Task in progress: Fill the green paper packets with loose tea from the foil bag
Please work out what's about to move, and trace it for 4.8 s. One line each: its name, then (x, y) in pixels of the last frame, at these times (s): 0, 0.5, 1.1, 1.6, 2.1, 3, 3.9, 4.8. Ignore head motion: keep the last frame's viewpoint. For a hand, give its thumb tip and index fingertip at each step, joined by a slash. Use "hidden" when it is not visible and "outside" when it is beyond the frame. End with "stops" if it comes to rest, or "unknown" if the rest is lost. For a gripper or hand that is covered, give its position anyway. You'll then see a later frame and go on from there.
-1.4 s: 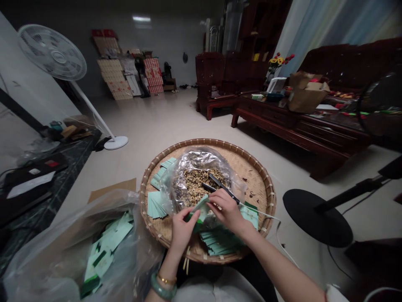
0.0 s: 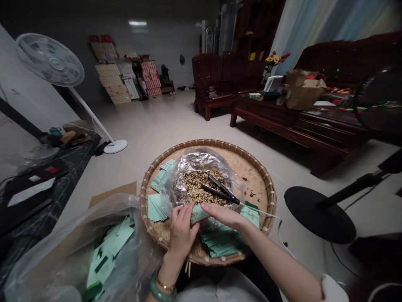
green paper packet: (199, 214) (187, 209) (186, 209) (188, 209) (197, 203) (196, 203) (186, 203) (193, 204)
left hand: (195, 219)/(197, 201) (188, 215)/(184, 201) (188, 214)/(184, 202) (189, 214)/(185, 202) (198, 209)/(195, 195) (200, 206)/(195, 193) (191, 206)/(182, 197) (196, 208)/(190, 194)
right hand: (201, 205)/(197, 217) (214, 208)/(207, 197) (204, 206)/(200, 204) (207, 200)/(203, 199) (208, 182)/(208, 179) (205, 191)/(196, 184) (203, 201)/(199, 201) (201, 207)/(197, 197)

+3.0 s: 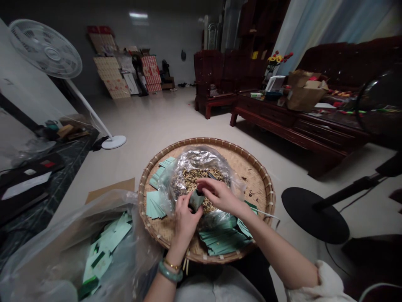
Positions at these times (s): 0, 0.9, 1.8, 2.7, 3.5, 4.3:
green paper packet: (195, 201) (185, 201) (193, 203) (194, 201) (199, 199) (203, 206)
left hand: (198, 205)/(194, 191) (190, 205)/(181, 195) (195, 206)/(189, 192) (198, 207)/(189, 192) (204, 208)/(200, 203) (199, 206)/(200, 203)
right hand: (204, 190)/(196, 182) (202, 200)/(198, 200) (200, 206)/(196, 196) (203, 197)/(204, 199) (201, 195)/(207, 197) (203, 192)/(203, 199)

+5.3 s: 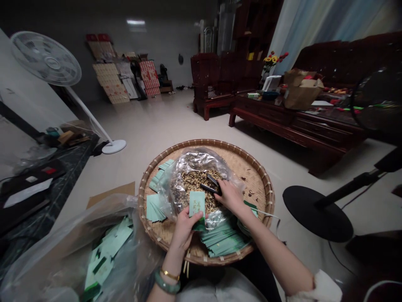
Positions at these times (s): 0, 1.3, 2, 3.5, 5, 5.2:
green paper packet: (197, 206) (199, 208) (199, 207) (199, 207) (153, 221) (140, 232)
black clamp heat sealer: (218, 188) (211, 195) (213, 193) (213, 194) (216, 192) (221, 193)
left hand: (204, 212)/(201, 208) (209, 219)/(205, 213) (200, 220)/(198, 214) (199, 218)/(195, 212) (167, 217)/(165, 211) (151, 213)/(148, 205)
right hand: (216, 194)/(216, 182) (212, 198)/(207, 193) (213, 197)/(209, 192) (212, 198)/(209, 192) (218, 180)/(210, 189) (201, 219)/(205, 221)

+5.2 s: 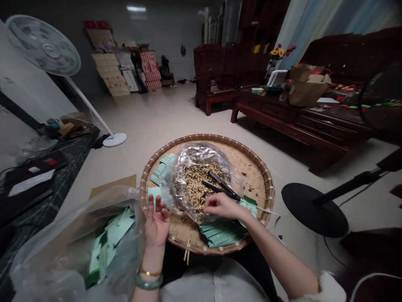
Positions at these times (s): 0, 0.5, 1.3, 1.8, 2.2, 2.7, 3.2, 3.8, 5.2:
green paper packet: (142, 221) (102, 252) stops
green paper packet: hidden (204, 226) (203, 220) (205, 210) (203, 214) (202, 215) (203, 215) (203, 218) (200, 210)
left hand: (153, 205)/(150, 197) (193, 209)/(192, 204) (192, 208)/(192, 204) (204, 213)/(203, 202) (202, 212)/(204, 210) (202, 213)/(203, 211) (202, 213)/(202, 208) (200, 212)/(201, 207) (197, 217)/(199, 201)
right hand: (202, 211)/(205, 213) (203, 224)/(203, 227) (207, 217)/(205, 220) (210, 196)/(210, 199) (209, 205)/(201, 193) (209, 206)/(201, 196) (210, 202)/(205, 192) (209, 205)/(207, 206) (204, 206)/(202, 214)

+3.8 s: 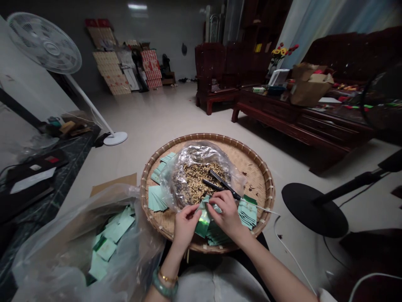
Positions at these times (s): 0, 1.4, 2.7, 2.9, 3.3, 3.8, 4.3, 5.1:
green paper packet: (203, 216) (201, 209) (188, 206) (189, 204) (188, 204) (185, 203) (185, 203) (195, 195)
left hand: (201, 211)/(202, 206) (197, 215)/(200, 200) (189, 210)/(187, 196) (190, 209)/(188, 195) (189, 208)/(188, 195) (187, 207)/(184, 194) (186, 207)/(183, 194) (196, 199)/(193, 186)
right hand: (210, 203)/(208, 204) (205, 205)/(203, 212) (205, 194)/(201, 192) (205, 190)/(202, 188) (201, 190)/(198, 187) (203, 187)/(197, 184) (203, 192)/(196, 188) (200, 180)/(199, 174)

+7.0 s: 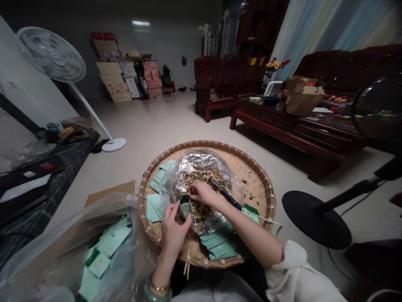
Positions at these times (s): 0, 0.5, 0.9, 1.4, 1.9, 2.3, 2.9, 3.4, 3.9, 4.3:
green paper packet: (185, 207) (183, 207) (185, 207) (185, 207) (184, 207) (184, 207) (194, 201) (193, 202) (193, 203) (194, 207)
left hand: (188, 212)/(183, 202) (187, 212)/(181, 202) (187, 212)/(183, 201) (187, 212)/(182, 200) (186, 213)/(181, 200) (186, 212)/(181, 200) (194, 206)/(190, 192) (193, 206)/(190, 192) (194, 206)/(189, 192) (197, 209)/(190, 195)
right hand: (191, 197)/(191, 193) (196, 196)/(193, 193) (195, 197)/(193, 194) (196, 195)/(193, 193) (198, 197)/(193, 194) (199, 195)/(194, 193) (197, 189)/(193, 187) (200, 184)/(197, 182) (199, 181)/(195, 181) (199, 209)/(193, 205)

